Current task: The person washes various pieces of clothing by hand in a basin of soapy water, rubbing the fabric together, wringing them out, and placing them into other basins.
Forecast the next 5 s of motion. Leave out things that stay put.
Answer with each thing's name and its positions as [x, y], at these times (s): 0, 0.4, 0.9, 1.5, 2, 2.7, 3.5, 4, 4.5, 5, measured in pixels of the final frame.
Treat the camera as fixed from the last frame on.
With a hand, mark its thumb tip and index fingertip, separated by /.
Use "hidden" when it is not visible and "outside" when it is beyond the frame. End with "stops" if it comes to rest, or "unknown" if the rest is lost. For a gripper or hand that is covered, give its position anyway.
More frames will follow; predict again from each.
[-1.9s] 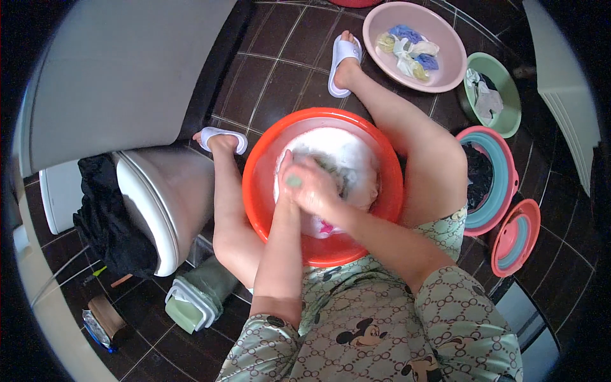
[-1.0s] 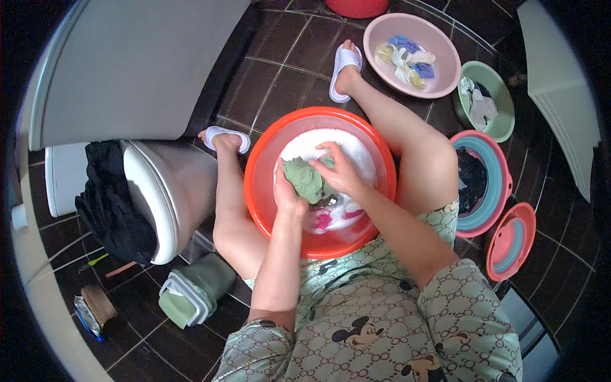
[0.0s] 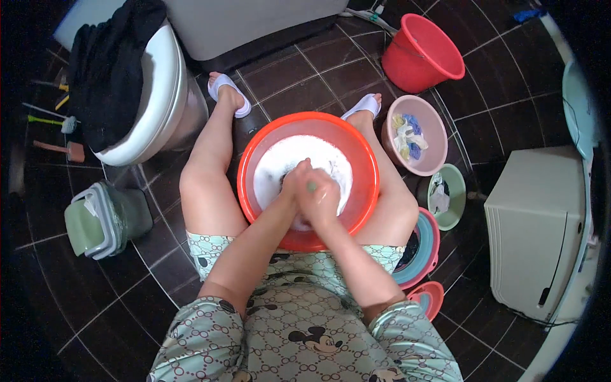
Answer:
light green garment: [312, 186] [321, 186] [329, 188] [320, 188] [320, 182] [296, 184] [304, 164] [309, 166] [307, 162] [312, 174]
left hand: [305, 159]/[318, 166] [309, 160]/[315, 168] [321, 179]/[329, 182] [313, 156]/[317, 163] [307, 156]/[312, 155] [284, 170]/[281, 170] [291, 152]/[299, 152] [293, 153]/[302, 157] [300, 150]/[304, 142] [299, 164]/[306, 149]
right hand: [302, 175]/[306, 179] [309, 172]/[312, 181] [332, 179]/[329, 167] [329, 166]/[329, 177] [332, 159]/[332, 168] [306, 175]/[311, 175] [301, 158]/[304, 160] [308, 161]/[308, 166] [300, 184]/[300, 171] [324, 185]/[327, 174]

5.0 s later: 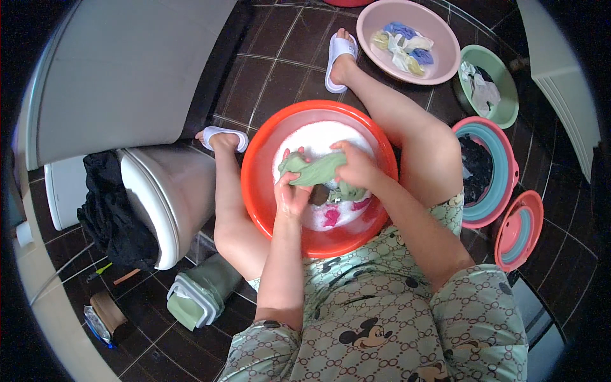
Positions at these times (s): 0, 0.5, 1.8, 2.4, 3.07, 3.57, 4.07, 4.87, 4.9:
light green garment: [315, 171] [312, 171] [305, 182] [302, 183] [307, 184] [312, 186] [310, 173] [316, 181] [315, 181]
left hand: [293, 175]/[294, 151] [286, 158]/[301, 158] [287, 179]/[290, 180] [286, 158]/[301, 156] [275, 160]/[287, 160] [299, 165]/[293, 164] [290, 158]/[305, 151] [288, 157]/[302, 155] [285, 156]/[299, 155]
right hand: [334, 172]/[332, 158] [289, 173]/[297, 172] [309, 168]/[310, 155] [277, 211]/[283, 205] [302, 155]/[300, 151] [306, 164]/[306, 154] [270, 199]/[280, 197] [297, 146]/[303, 152] [297, 144]/[305, 150]

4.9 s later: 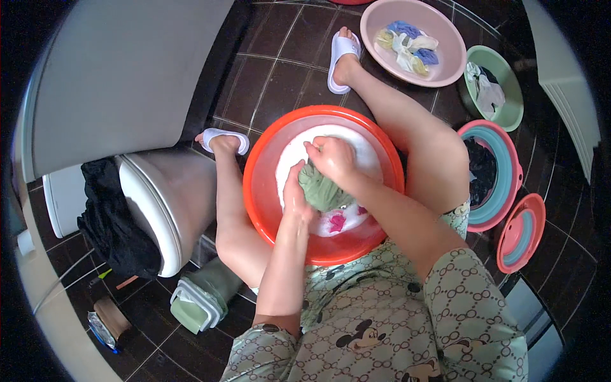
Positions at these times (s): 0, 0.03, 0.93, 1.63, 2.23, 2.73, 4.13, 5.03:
light green garment: [322, 186] [321, 186] [315, 183] [310, 174] [296, 183] [314, 182] [266, 187] [326, 189]
left hand: [293, 160]/[307, 158] [290, 160]/[304, 158] [291, 163]/[301, 153] [286, 163]/[300, 158] [276, 168]/[265, 152] [287, 163]/[302, 161] [257, 174]/[252, 155] [319, 192]/[315, 182]
right hand: [302, 150]/[309, 156] [303, 147]/[311, 153] [292, 173]/[300, 167] [293, 168]/[298, 170] [309, 190]/[318, 195] [290, 188]/[298, 185] [302, 213]/[286, 158] [330, 174]/[329, 168]

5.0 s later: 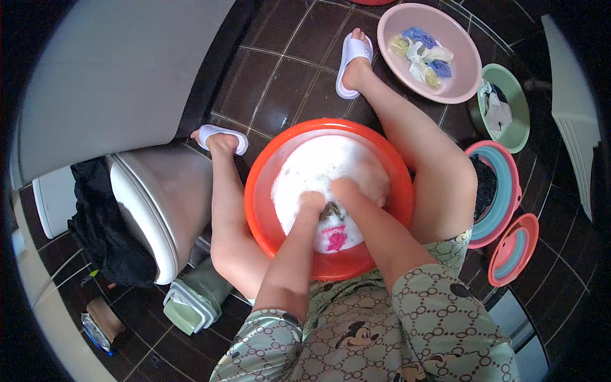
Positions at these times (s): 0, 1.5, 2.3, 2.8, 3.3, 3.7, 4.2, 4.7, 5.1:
light green garment: [327, 195] [302, 206] [310, 199] [320, 232] [318, 214] [320, 214] [306, 254] [315, 242] [318, 256]
left hand: [320, 198]/[316, 187] [280, 200]/[283, 185] [273, 177]/[290, 166] [268, 190]/[292, 178] [312, 172]/[307, 171] [305, 175]/[297, 176] [266, 183]/[299, 186] [261, 203]/[273, 187] [297, 192]/[283, 198]
right hand: [332, 180]/[331, 173] [310, 179]/[302, 177] [292, 214]/[290, 209] [315, 219]/[298, 222] [299, 222]/[298, 220] [298, 227]/[297, 209] [292, 251]/[274, 253] [316, 225]/[281, 221] [290, 250]/[294, 254]

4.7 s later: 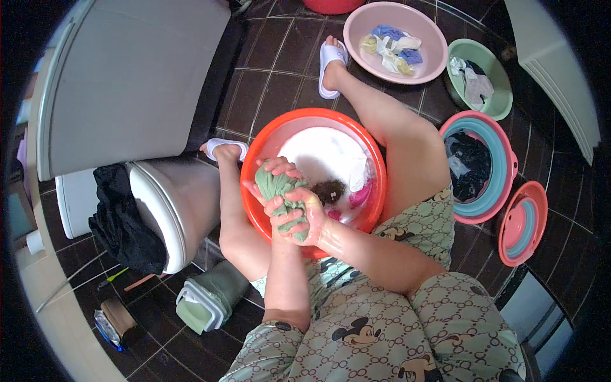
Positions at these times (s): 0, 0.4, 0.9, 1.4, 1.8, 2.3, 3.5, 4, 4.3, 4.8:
light green garment: [282, 196] [276, 205] [284, 190] [296, 197] [330, 151] outside stops
white garment: hidden hidden hidden hidden hidden hidden [306, 160] [298, 165] [280, 153] [309, 163]
dark brown patterned garment: [328, 192] [328, 192] [328, 192] [328, 192] [328, 192] [328, 192] [312, 195] [303, 203] [303, 199] [282, 170]
left hand: [248, 181]/[256, 165] [274, 167]/[264, 173] [287, 164]/[285, 167] [297, 161]/[297, 173] [284, 127]/[310, 126] [293, 119]/[303, 115] [296, 199]/[293, 191] [283, 218]/[268, 216] [282, 196]/[276, 194] [307, 192]/[300, 192]
right hand: [291, 193]/[264, 192] [271, 216]/[277, 221] [279, 207]/[284, 210] [296, 206]/[299, 201] [316, 151]/[313, 156] [259, 57]/[254, 66] [326, 157]/[327, 143] [298, 155]/[287, 141] [248, 186]/[233, 159] [317, 156]/[315, 139]

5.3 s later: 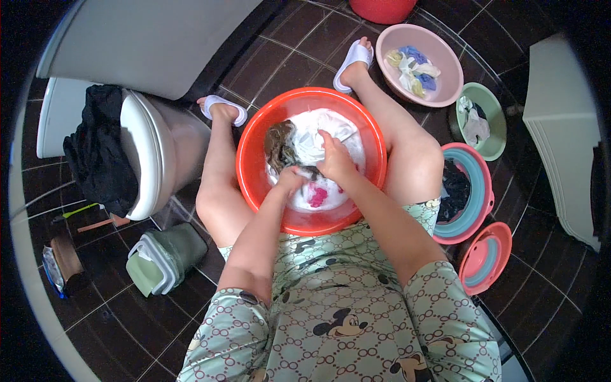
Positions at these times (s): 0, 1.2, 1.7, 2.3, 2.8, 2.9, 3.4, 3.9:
white garment: [311, 146] [319, 163] [309, 166] [325, 163] [329, 150] [321, 152] [295, 143] [288, 149]
left hand: [306, 181]/[301, 175] [311, 181]/[303, 153] [285, 164]/[276, 162] [311, 181]/[309, 163] [287, 155]/[287, 142] [274, 149]/[282, 139] [261, 122]/[282, 116] [302, 172]/[284, 154]
right hand: [321, 161]/[319, 135] [331, 147]/[319, 142] [347, 144]/[346, 136] [350, 140]/[335, 134] [378, 117]/[373, 132] [368, 125]/[362, 127] [309, 174]/[309, 156] [316, 158]/[303, 144]

